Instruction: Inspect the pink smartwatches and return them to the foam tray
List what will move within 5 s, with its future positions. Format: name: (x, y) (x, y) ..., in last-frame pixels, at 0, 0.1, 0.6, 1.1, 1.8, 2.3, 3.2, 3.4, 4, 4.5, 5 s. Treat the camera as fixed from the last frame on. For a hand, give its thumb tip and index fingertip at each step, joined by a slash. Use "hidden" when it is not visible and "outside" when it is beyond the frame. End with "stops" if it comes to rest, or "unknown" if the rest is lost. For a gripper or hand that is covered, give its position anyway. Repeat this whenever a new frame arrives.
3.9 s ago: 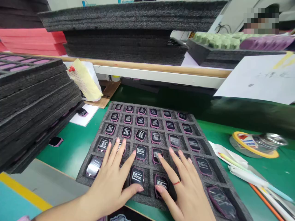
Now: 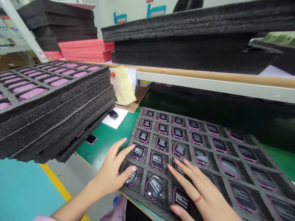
left hand: (133, 165)/(134, 146) (139, 158)/(138, 139) (144, 151)/(140, 133) (169, 170)/(168, 144) (183, 166)/(182, 141) (180, 160)/(179, 137) (190, 169)/(187, 142) (186, 174)/(187, 148) (166, 145)/(163, 129) (167, 145)/(165, 127) (150, 136)/(148, 122)
right hand: (175, 191)/(171, 161) (173, 180)/(169, 153) (174, 163)/(171, 140) (206, 171)/(201, 149) (222, 172)/(219, 148) (216, 159)/(212, 139) (200, 152)/(197, 135) (208, 150)/(207, 131) (196, 152)/(191, 134) (185, 146)/(181, 131) (172, 145)/(168, 129)

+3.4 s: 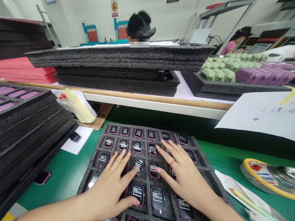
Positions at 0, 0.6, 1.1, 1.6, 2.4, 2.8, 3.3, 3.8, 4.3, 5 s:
left hand: (137, 201)/(140, 168) (122, 170)/(122, 150) (125, 167)/(124, 146) (110, 160)/(109, 143) (110, 158)/(107, 140) (115, 153)/(109, 136) (116, 165)/(114, 144) (112, 160)/(108, 141) (113, 158)/(109, 139) (116, 145)/(111, 130)
right hand: (157, 166)/(156, 146) (149, 170)/(145, 150) (140, 166)/(138, 148) (130, 166)/(127, 148) (128, 154)/(128, 138) (124, 146)/(125, 132) (125, 144)/(127, 131) (132, 150)/(133, 136) (141, 154)/(141, 139) (136, 147)/(138, 135)

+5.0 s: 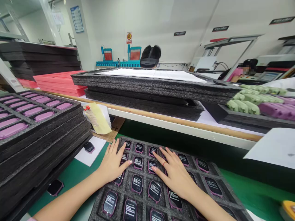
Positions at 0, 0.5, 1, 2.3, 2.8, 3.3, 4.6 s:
orange plastic pry tool: hidden hidden hidden outside (278, 218) (242, 164) (224, 158)
left hand: (131, 160)/(125, 143) (128, 157)/(123, 142) (125, 155)/(122, 142) (130, 150)/(127, 139) (187, 170)/(183, 168) (213, 172)/(212, 167) (203, 167)/(193, 158)
right hand: (152, 166)/(153, 152) (170, 168)/(171, 154) (179, 168)/(182, 155) outside (263, 215)/(266, 214) (219, 154)/(213, 154) (207, 152)/(204, 156)

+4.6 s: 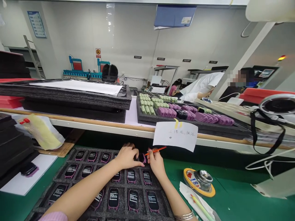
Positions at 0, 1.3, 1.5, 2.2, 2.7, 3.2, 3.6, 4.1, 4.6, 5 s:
orange plastic pry tool: (155, 150) (143, 151) (142, 150) (147, 156) (146, 165) (153, 168) (166, 165) (162, 165) (161, 167) (157, 179)
left hand: (143, 161)/(138, 156) (137, 177)/(134, 174) (136, 184)/(137, 178) (133, 184)/(135, 177) (133, 184)/(131, 170) (138, 185)/(137, 172) (153, 189)/(153, 179) (150, 185)/(148, 171) (150, 192)/(146, 184) (135, 215)/(137, 199)
right hand: (147, 148)/(146, 152) (134, 150)/(133, 152) (133, 148)/(132, 151) (137, 154)/(136, 158) (135, 163)/(136, 168) (143, 164)/(142, 168) (155, 159)/(152, 165) (153, 161)/(152, 169) (151, 161)/(152, 170) (147, 174)/(148, 180)

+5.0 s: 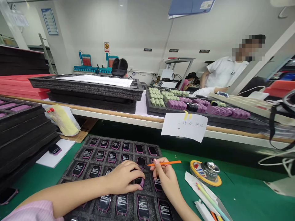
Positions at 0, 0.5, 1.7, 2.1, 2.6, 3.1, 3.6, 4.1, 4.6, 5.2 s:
orange plastic pry tool: (164, 163) (158, 168) (180, 174) (177, 174) (178, 174) (194, 198) (188, 200) (191, 200) (169, 198) (169, 202)
pink smartwatch: (165, 210) (165, 210) (165, 210) (165, 210) (165, 211) (163, 211) (165, 212) (170, 214) stops
left hand: (143, 191)/(144, 179) (142, 191)/(142, 172) (158, 190)/(160, 178) (159, 188)/(160, 178) outside/(171, 212) outside/(170, 214) outside/(166, 203) outside/(149, 212) outside/(148, 209) outside/(145, 200)
right hand: (155, 158)/(155, 165) (148, 165)/(150, 173) (170, 167)/(171, 177) (167, 168)/(169, 178) (168, 167)/(169, 176) (182, 191)/(177, 202) (175, 194)/(173, 206) (174, 193)/(173, 203) (156, 192)/(157, 201) (155, 196)/(153, 205)

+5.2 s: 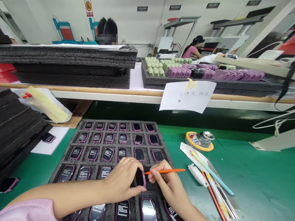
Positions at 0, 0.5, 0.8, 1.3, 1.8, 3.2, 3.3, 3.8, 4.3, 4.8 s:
orange plastic pry tool: (165, 171) (165, 172) (165, 174) (179, 208) (181, 216) outside outside outside (162, 217) (151, 207)
pink smartwatch: (148, 209) (146, 207) (145, 211) (146, 214) (148, 214) hidden hidden (153, 216) hidden hidden
pink smartwatch: (171, 211) (171, 211) (171, 211) hidden hidden (176, 220) (175, 220) (176, 217) stops
pink smartwatch: (123, 210) (123, 210) (123, 210) (123, 210) (123, 210) (123, 210) (123, 210) (123, 210) (119, 215) (118, 216)
left hand: (143, 188)/(143, 172) outside/(153, 214) outside/(150, 214) outside/(149, 206) outside/(153, 201) outside/(178, 214) outside/(178, 214) (150, 193)/(154, 189) outside/(126, 216) outside/(119, 209)
right hand: (152, 168)/(151, 175) (152, 168)/(152, 176) (151, 169)/(152, 176) (163, 200)/(161, 212) (164, 205)/(163, 216) (193, 211)/outside (193, 211)/outside (191, 208)/outside (145, 207)/(142, 216) (132, 203)/(132, 216)

